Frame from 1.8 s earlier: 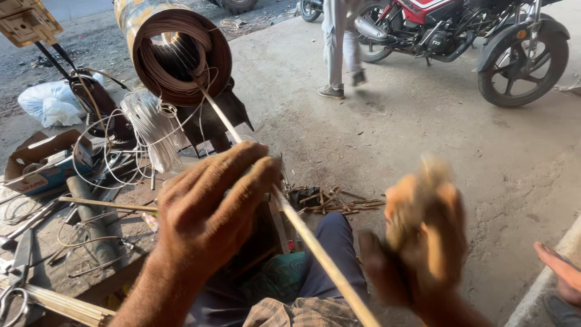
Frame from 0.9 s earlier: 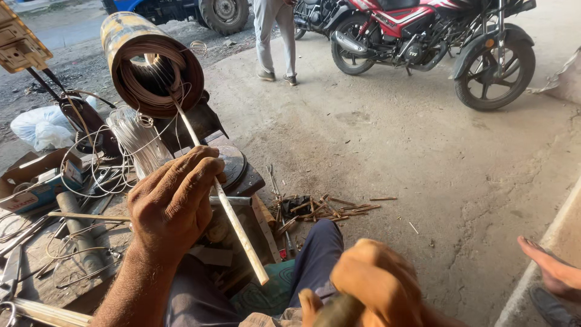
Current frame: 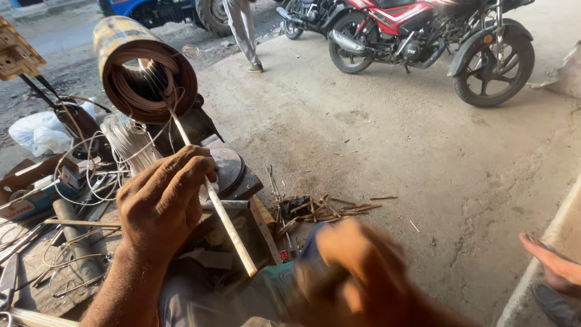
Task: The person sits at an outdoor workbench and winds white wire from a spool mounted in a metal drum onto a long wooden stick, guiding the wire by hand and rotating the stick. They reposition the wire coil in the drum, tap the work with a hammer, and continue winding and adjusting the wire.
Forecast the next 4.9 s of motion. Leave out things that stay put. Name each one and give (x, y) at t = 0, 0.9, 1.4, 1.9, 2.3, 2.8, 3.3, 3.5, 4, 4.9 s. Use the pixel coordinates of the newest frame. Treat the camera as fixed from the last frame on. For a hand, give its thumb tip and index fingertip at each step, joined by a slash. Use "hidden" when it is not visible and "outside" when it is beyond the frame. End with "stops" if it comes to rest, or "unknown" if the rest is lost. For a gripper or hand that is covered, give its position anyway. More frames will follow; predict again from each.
long wooden stick: (207, 182) (202, 176) (200, 175) (169, 148) stops
metal pliers: (281, 292) (255, 255) (251, 251) (276, 179) (232, 177) (206, 183) stops
left hand: (202, 164)/(205, 158) (192, 162)/(202, 156) (190, 165)/(196, 157) (179, 174)/(148, 140) (160, 143)/(139, 123) (104, 113)/(74, 94) (107, 97)/(69, 61) (120, 98)/(81, 60) (117, 96)/(82, 49) (110, 94)/(84, 45)
right hand: (299, 267)/(320, 255) (277, 285)/(276, 273) (268, 300)/(254, 270) (273, 202)/(268, 168) (233, 187)/(229, 164) (209, 188)/(206, 174) (223, 142)/(224, 136) (224, 94)/(222, 87) (162, 96)/(156, 91) (163, 104)/(158, 90)

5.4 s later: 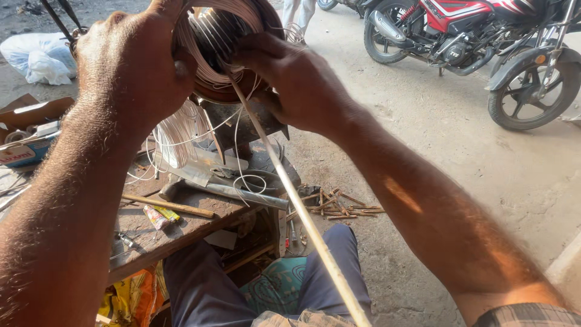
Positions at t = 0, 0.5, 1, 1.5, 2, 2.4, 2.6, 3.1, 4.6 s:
left hand: (182, 58)/outside (185, 58)/outside (185, 55)/(188, 12) (188, 59)/outside (184, 61)/outside (211, 49)/(217, 7) (240, 70)/(255, 21) (235, 72)/(249, 25) (228, 86)/(242, 33)
right hand: (247, 86)/(237, 59) (238, 78)/(232, 68) (245, 83)/(233, 60) (245, 76)/(234, 58) (300, 43)/(295, 27) (272, 82)/(275, 73) (249, 80)/(247, 67) (252, 70)/(250, 62) (249, 72)/(256, 46)

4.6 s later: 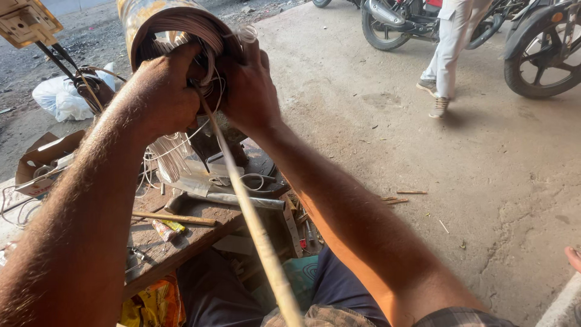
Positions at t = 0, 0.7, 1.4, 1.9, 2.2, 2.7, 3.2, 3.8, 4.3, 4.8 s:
left hand: (188, 99)/(195, 48) (204, 90)/(192, 34) (195, 95)/(197, 35) (187, 93)/(193, 30) (192, 93)/(196, 32) (203, 96)/(200, 39) (216, 93)/(204, 45) (210, 95)/(201, 48) (201, 86)/(203, 45) (204, 88)/(201, 43)
right hand: (211, 83)/(212, 58) (217, 83)/(211, 71) (215, 81)/(208, 69) (211, 82)/(205, 78) (213, 83)/(210, 70) (211, 97)/(220, 74) (220, 94)/(223, 77) (225, 86)/(221, 66) (232, 84)/(221, 77) (227, 69)/(230, 53)

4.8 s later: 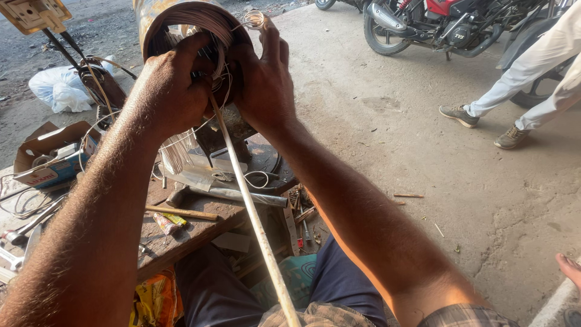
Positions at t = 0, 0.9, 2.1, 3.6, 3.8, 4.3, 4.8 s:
white wire lead: (252, 176) (252, 176) (252, 176) (191, 150) (205, 146) (228, 162) (237, 174)
left hand: (206, 84)/(204, 40) (220, 76)/(210, 43) (163, 84)/(164, 55) (186, 183)/(195, 171) (205, 184)/(212, 174) (231, 205)/(239, 188) (230, 167)/(235, 148)
right hand: (230, 66)/(233, 50) (233, 70)/(235, 40) (300, 113)/(296, 120) (222, 117)/(216, 109) (227, 127)/(221, 124) (240, 157)/(233, 155) (260, 222)/(265, 212)

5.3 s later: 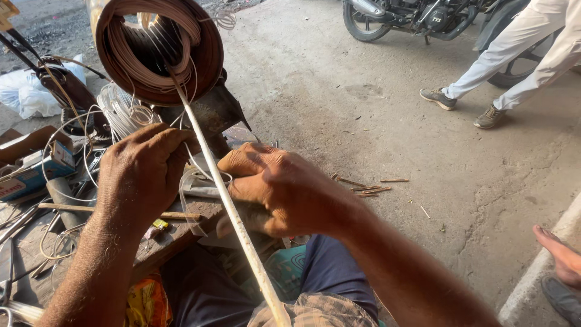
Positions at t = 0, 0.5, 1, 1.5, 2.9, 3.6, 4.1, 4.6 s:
white wire lead: (202, 171) (214, 165) (218, 126) (190, 108) (207, 100) (189, 129) (196, 126) (198, 126)
left hand: (189, 150)/(190, 139) (197, 148)/(189, 143) (195, 136)/(192, 145) (188, 125)/(197, 146) (182, 129)/(187, 151) (165, 128)/(180, 155) (200, 149)/(216, 134) (203, 149)/(210, 137)
right hand: (246, 215)/(229, 191) (247, 183)/(243, 170) (259, 111)/(296, 117) (210, 100)/(210, 92) (223, 86)/(230, 90) (218, 146)/(214, 129) (207, 123)/(209, 149) (206, 125)/(204, 130)

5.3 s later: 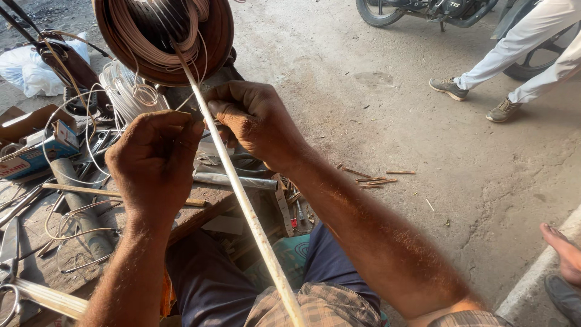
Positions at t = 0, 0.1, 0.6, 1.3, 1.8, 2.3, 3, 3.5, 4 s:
long wooden stick: (227, 163) (227, 163) (227, 163) (227, 163) (332, 88) outside (328, 46) outside (359, 79)
white wire lead: (200, 109) (206, 115) (210, 110) (215, 108) stops
left hand: (196, 124)/(187, 123) (195, 129)/(183, 129) (191, 130)/(175, 121) (112, 64)/outside (126, 46)/outside (130, 49)/outside (121, 49)/outside (128, 57)/outside (130, 58)/outside
right hand: (209, 102)/(199, 102) (213, 101)/(202, 102) (216, 108)/(226, 97) (179, 57)/(168, 36) (176, 46)/(179, 44) (156, 5)/outside (203, 41)/(203, 37) (205, 6)/(200, 8) (194, 49)/(197, 54)

